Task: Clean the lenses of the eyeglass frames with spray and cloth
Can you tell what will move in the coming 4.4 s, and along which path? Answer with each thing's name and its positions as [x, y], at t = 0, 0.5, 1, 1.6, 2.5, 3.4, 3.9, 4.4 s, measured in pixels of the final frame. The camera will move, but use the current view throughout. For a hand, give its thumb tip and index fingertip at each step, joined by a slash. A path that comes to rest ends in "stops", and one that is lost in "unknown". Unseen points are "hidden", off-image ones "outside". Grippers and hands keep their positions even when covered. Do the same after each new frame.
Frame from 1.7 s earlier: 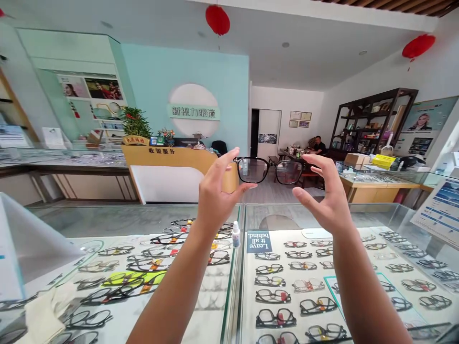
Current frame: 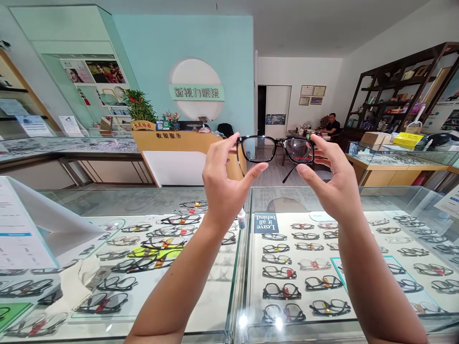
black eyeglasses: [277, 149] [280, 149] [278, 151] [276, 152] [274, 150] [275, 155] [279, 158] [282, 205]
left hand: [269, 166]/[243, 135] [267, 165]/[245, 136] [267, 165]/[244, 139] [271, 170]/[241, 137] [263, 171]/[239, 133] [268, 175]/[239, 137] [268, 179]/[240, 137] [272, 216]/[251, 187]
right hand: [299, 167]/[307, 135] [301, 167]/[312, 133] [300, 167]/[309, 135] [297, 168]/[303, 139] [293, 169]/[307, 135] [314, 153]/[308, 143] [321, 152]/[314, 147] [314, 195]/[307, 191]

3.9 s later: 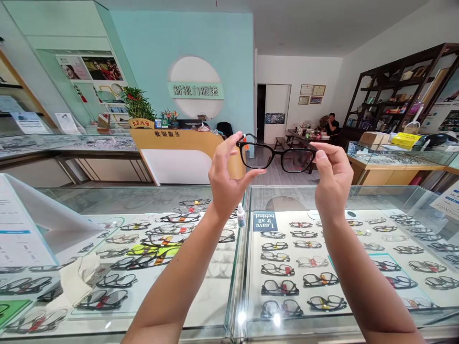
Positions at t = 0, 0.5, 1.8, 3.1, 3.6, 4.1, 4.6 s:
black eyeglasses: [278, 157] [281, 202] [278, 225] [225, 242] [214, 258] [210, 257] [210, 257]
left hand: [267, 177]/[239, 135] [271, 213]/[250, 184] [272, 235]/[264, 202] [218, 245]/[219, 244] [221, 260]/[223, 257] unknown
right hand: [319, 151]/[313, 146] [312, 193]/[305, 189] [282, 222]/[282, 228] [270, 235]/[266, 234] [269, 234]/[266, 234] [271, 232]/[267, 231] [273, 230]/[269, 230]

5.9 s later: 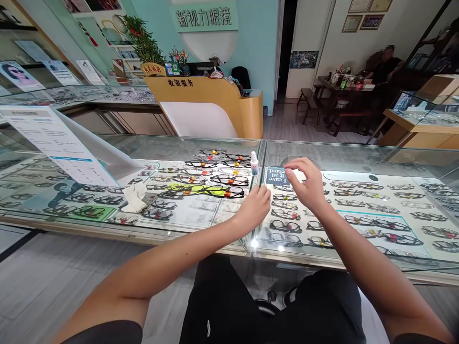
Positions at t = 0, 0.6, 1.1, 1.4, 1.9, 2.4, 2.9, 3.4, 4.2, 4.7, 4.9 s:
dark eyeglasses with red tag: [231, 180] [231, 180] [231, 180] [231, 180] [229, 181] [248, 166] [277, 164] [272, 164] [269, 161] [268, 162] [274, 167]
left hand: [265, 203]/[267, 200] [264, 194]/[263, 193] [231, 170]/[225, 178] [227, 180]/[229, 180] [229, 179]/[230, 181] [242, 167]/[240, 169] [275, 166]/[272, 170] [274, 169]/[270, 171] [269, 164]/[266, 166] [270, 166]/[268, 168] [275, 171]/[272, 173]
right hand: [288, 170]/[284, 171] [277, 183]/[275, 185] [274, 188]/[273, 192] [275, 186]/[274, 189] [279, 183]/[277, 186] [278, 180]/[276, 183] [281, 172]/[281, 175] [277, 175]/[278, 179] [300, 158]/[298, 158] [297, 164]/[300, 155] [280, 173]/[280, 172]

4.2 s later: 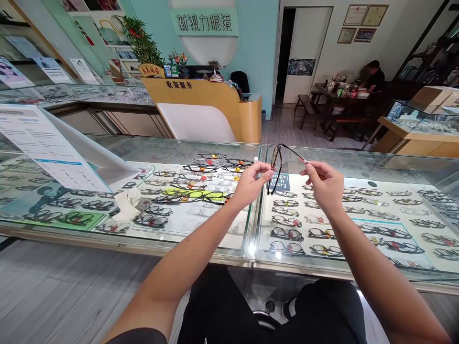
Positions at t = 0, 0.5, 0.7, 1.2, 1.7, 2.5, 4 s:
dark eyeglasses with red tag: [278, 169] [277, 170] [283, 175] [277, 168] [264, 159] [281, 175] [301, 173]
cream cleaning cloth: [127, 204] [127, 204] [127, 204] [127, 204] [127, 204] [127, 204] [114, 221]
left hand: [274, 171]/[271, 173] [276, 173]/[273, 175] [281, 178]/[277, 180] [276, 172]/[271, 173] [266, 163]/[262, 166] [283, 181]/[279, 182] [131, 214]/[120, 215]
right hand: [307, 165]/[304, 165] [304, 171]/[307, 162] [286, 181]/[286, 179] [292, 174]/[297, 182] [295, 174]/[295, 179] [277, 190]/[277, 179] [293, 177]/[292, 170]

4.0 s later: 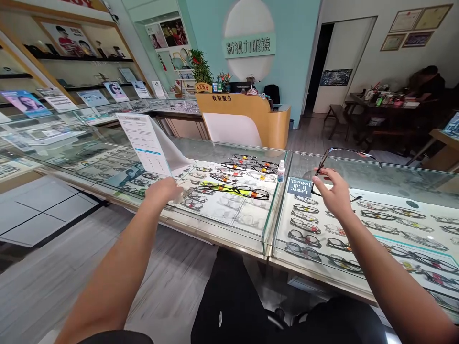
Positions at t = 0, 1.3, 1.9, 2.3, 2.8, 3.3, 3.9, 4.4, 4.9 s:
dark eyeglasses with red tag: [321, 171] [322, 168] [317, 169] [307, 175] [301, 181] [303, 181] [311, 171] [319, 168] [318, 169]
small white spray bottle: [281, 171] [282, 166] [287, 164] [277, 165] [284, 173] [285, 173] [287, 173] [216, 171] [175, 169]
cream cleaning cloth: [176, 194] [225, 201] stops
left hand: [186, 192]/[179, 191] [284, 173]/[280, 170] [291, 165]/[293, 161] [270, 146]/[276, 174] [287, 159]/[283, 182] [289, 163]/[285, 184] [289, 164]/[285, 184] unknown
right hand: [314, 178]/[314, 171] [316, 174]/[315, 169] [315, 174]/[311, 172] [307, 180]/[301, 179] [303, 185]/[294, 186] [304, 184]/[295, 183] [315, 175]/[305, 171] [321, 170]/[312, 168] [321, 170]/[312, 168]

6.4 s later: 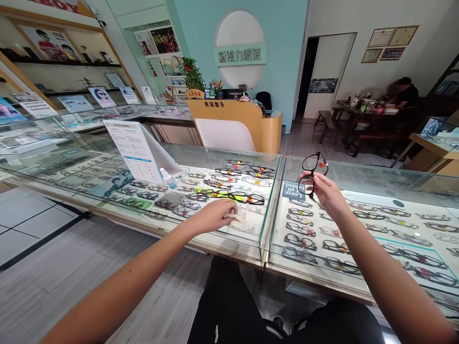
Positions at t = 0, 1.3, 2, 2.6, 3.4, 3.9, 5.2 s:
dark eyeglasses with red tag: [311, 174] [308, 177] [304, 181] [303, 181] [300, 174] [290, 163] [293, 166]
cream cleaning cloth: [238, 218] [305, 162] [298, 172] [295, 172] [292, 169] [279, 162] [282, 164]
left hand: [234, 218]/[235, 216] [303, 162]/[296, 169] [305, 173]/[301, 173] [302, 168]/[301, 170] [301, 167]/[299, 167] [286, 153]/[283, 155] [289, 157]/[287, 158]
right hand: [313, 176]/[304, 174] [309, 178]/[303, 182] [304, 185]/[297, 190] [305, 184]/[297, 190] [308, 180]/[301, 181] [295, 207]/[285, 207] [297, 198]/[294, 202]

